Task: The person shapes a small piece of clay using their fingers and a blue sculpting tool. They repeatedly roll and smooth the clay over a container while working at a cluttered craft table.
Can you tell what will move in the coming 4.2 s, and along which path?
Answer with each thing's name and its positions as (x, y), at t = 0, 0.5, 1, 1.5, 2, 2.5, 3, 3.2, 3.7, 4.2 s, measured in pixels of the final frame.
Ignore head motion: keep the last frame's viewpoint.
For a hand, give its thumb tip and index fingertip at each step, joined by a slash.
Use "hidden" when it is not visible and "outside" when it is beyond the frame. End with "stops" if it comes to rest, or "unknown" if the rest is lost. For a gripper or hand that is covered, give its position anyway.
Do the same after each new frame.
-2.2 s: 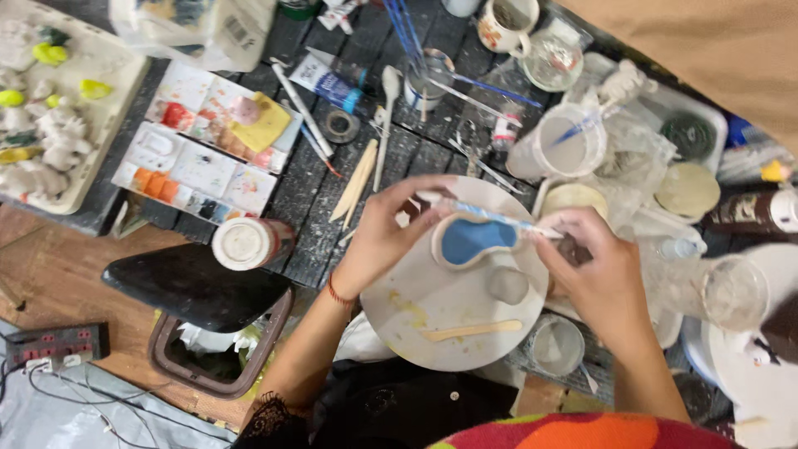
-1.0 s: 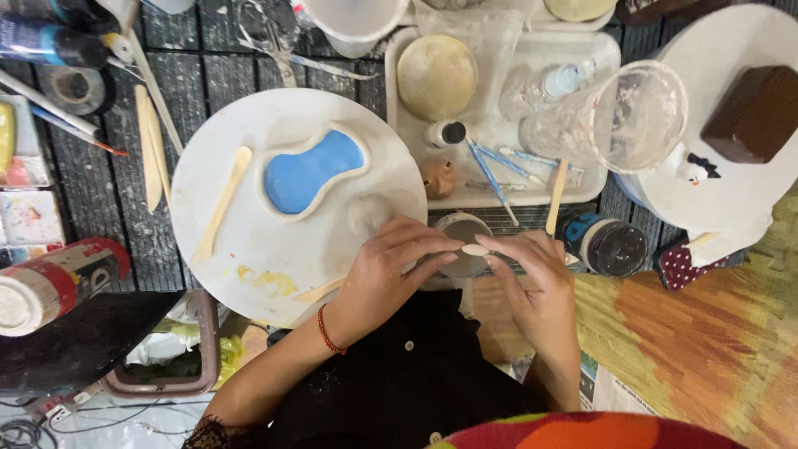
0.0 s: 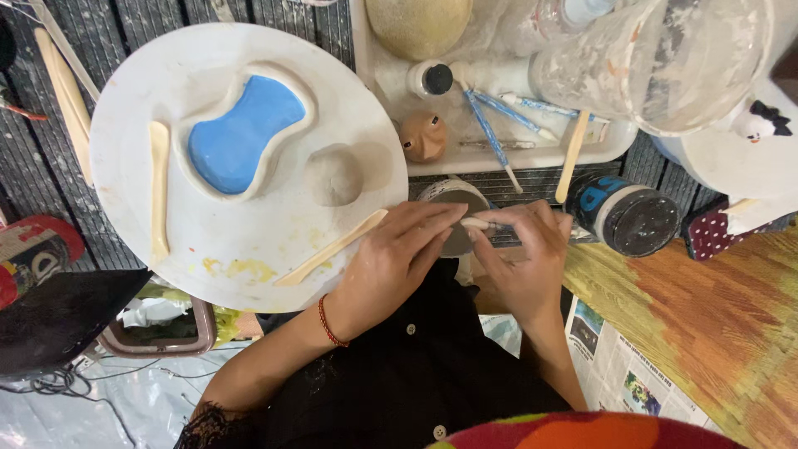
small pale clay piece: (474, 223) (475, 217) (477, 209) (480, 207) stops
blue sculpting tool with white tips: (526, 229) (528, 223) (530, 216) (529, 218) (525, 212) (520, 215) (520, 218) (520, 213) (525, 219) (523, 213)
left hand: (444, 238)/(461, 205) (451, 226)/(465, 200) (458, 222)/(465, 198) (454, 216)/(464, 194) (453, 215)/(467, 187) (454, 214)/(469, 187) (454, 215)/(467, 191) (448, 217)/(469, 187) (461, 219)/(473, 185) (456, 219)/(471, 191)
right hand: (469, 232)/(481, 220) (490, 226)/(483, 203) (491, 219)/(484, 192) (489, 219)/(486, 189) (478, 212)/(484, 194) (484, 215)/(485, 194) (489, 219)/(488, 196) (478, 211)/(489, 196) (495, 217)/(494, 195) (476, 212)/(492, 199)

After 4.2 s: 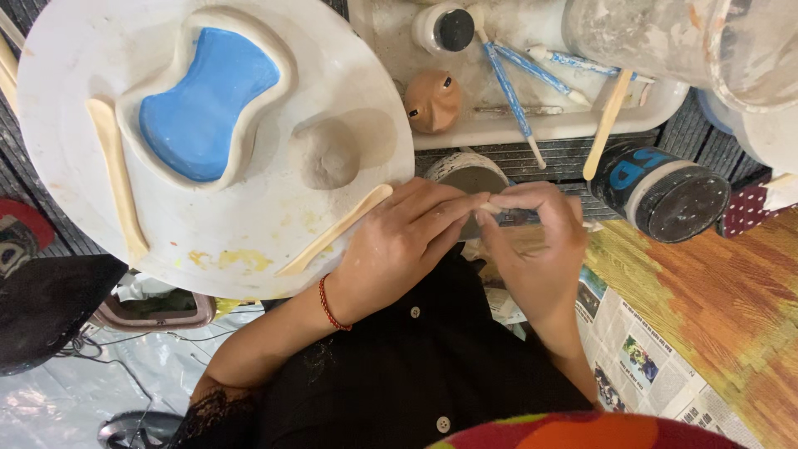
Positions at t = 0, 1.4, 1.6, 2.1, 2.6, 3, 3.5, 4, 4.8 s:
blue sculpting tool with white tips: (530, 217) (538, 232) (536, 229) (538, 231) (534, 227) (538, 232) stops
right hand: (481, 215)/(499, 203) (509, 225)/(506, 199) (500, 225)/(501, 203) (503, 226)/(507, 207) (498, 222)/(505, 206) (506, 228)/(505, 209) stops

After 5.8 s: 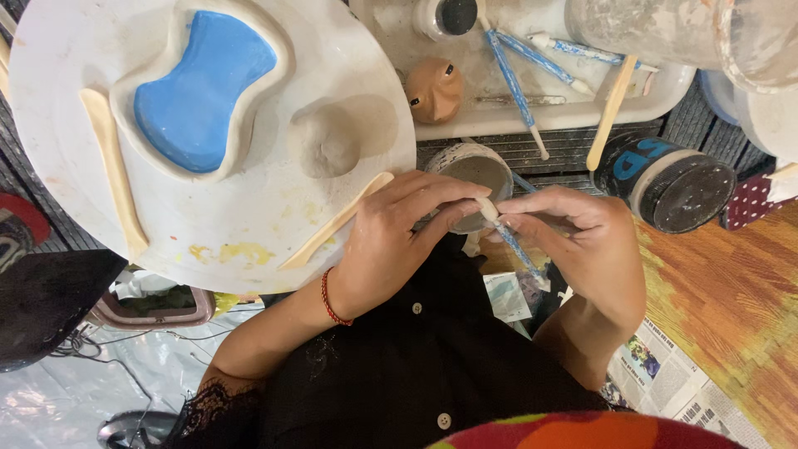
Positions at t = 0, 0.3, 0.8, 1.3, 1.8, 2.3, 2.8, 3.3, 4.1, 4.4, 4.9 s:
blue sculpting tool with white tips: (517, 249) (514, 249) (526, 246) (535, 230) (532, 219) (532, 223) (530, 223) (530, 225) (535, 227) (537, 229) (532, 223)
left hand: (471, 211)/(477, 189) (468, 212)/(476, 190) (467, 208)/(477, 188) (467, 214)/(481, 194) (457, 208)/(483, 179) (457, 207)/(482, 179) (459, 213)/(480, 188) (459, 215)/(480, 190) (466, 214)/(481, 188) (465, 216)/(480, 193) (448, 216)/(484, 186)
right hand: (511, 219)/(504, 207) (509, 218)/(502, 207) (502, 224)/(505, 202) (504, 220)/(507, 204) (491, 207)/(503, 196) (496, 214)/(497, 192) (488, 209)/(493, 198) (487, 209)/(495, 200) (506, 220)/(503, 196) (503, 222)/(501, 199) (489, 207)/(499, 198)

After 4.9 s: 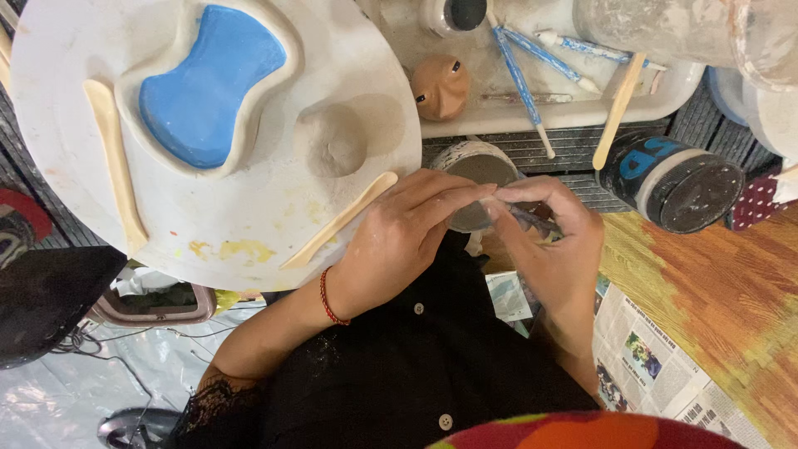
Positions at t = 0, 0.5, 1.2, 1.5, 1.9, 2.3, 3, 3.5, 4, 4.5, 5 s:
right hand: (492, 206)/(502, 196) (502, 215)/(502, 197) (497, 218)/(500, 200) (495, 214)/(501, 199) (488, 209)/(499, 197) (488, 211)/(496, 200) (497, 218)/(498, 199) (503, 224)/(500, 197) (499, 221)/(497, 199) (488, 214)/(496, 201) (501, 223)/(496, 201)

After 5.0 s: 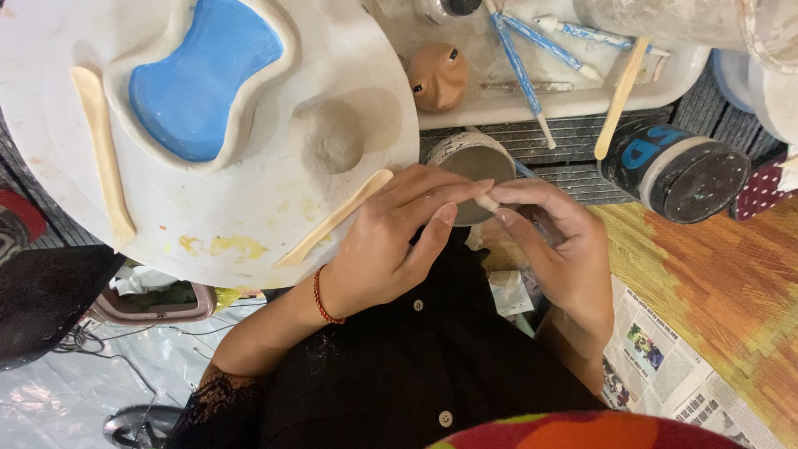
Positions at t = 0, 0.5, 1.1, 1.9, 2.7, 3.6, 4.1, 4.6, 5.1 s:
left hand: (452, 207)/(480, 184) (452, 213)/(480, 188) (466, 211)/(486, 174) (466, 212)/(479, 191) (464, 216)/(481, 197) (466, 215)/(480, 196) (468, 220)/(481, 201) (469, 220)/(482, 200) (468, 217)/(487, 186)
right hand: (501, 219)/(496, 196) (495, 217)/(498, 201) (494, 206)/(503, 189) (506, 218)/(507, 198) (495, 215)/(502, 204) (501, 223)/(503, 211) (497, 223)/(498, 211) (499, 227)/(501, 213) (494, 220)/(503, 205)

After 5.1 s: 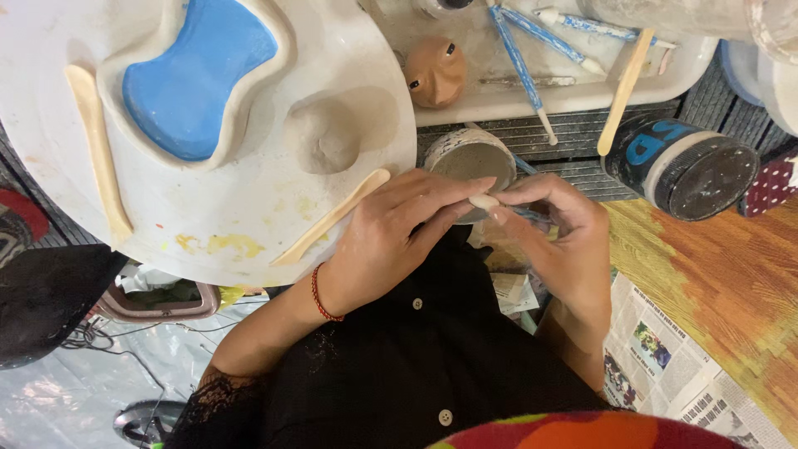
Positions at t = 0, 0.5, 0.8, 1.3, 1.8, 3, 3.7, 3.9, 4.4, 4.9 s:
left hand: (466, 212)/(485, 180) (442, 199)/(457, 162) (436, 200)/(437, 192) (441, 203)/(438, 196) (447, 204)/(445, 170) (477, 220)/(481, 183) (467, 215)/(475, 195) (466, 214)/(474, 192) (464, 203)/(475, 182) (465, 210)/(477, 189)

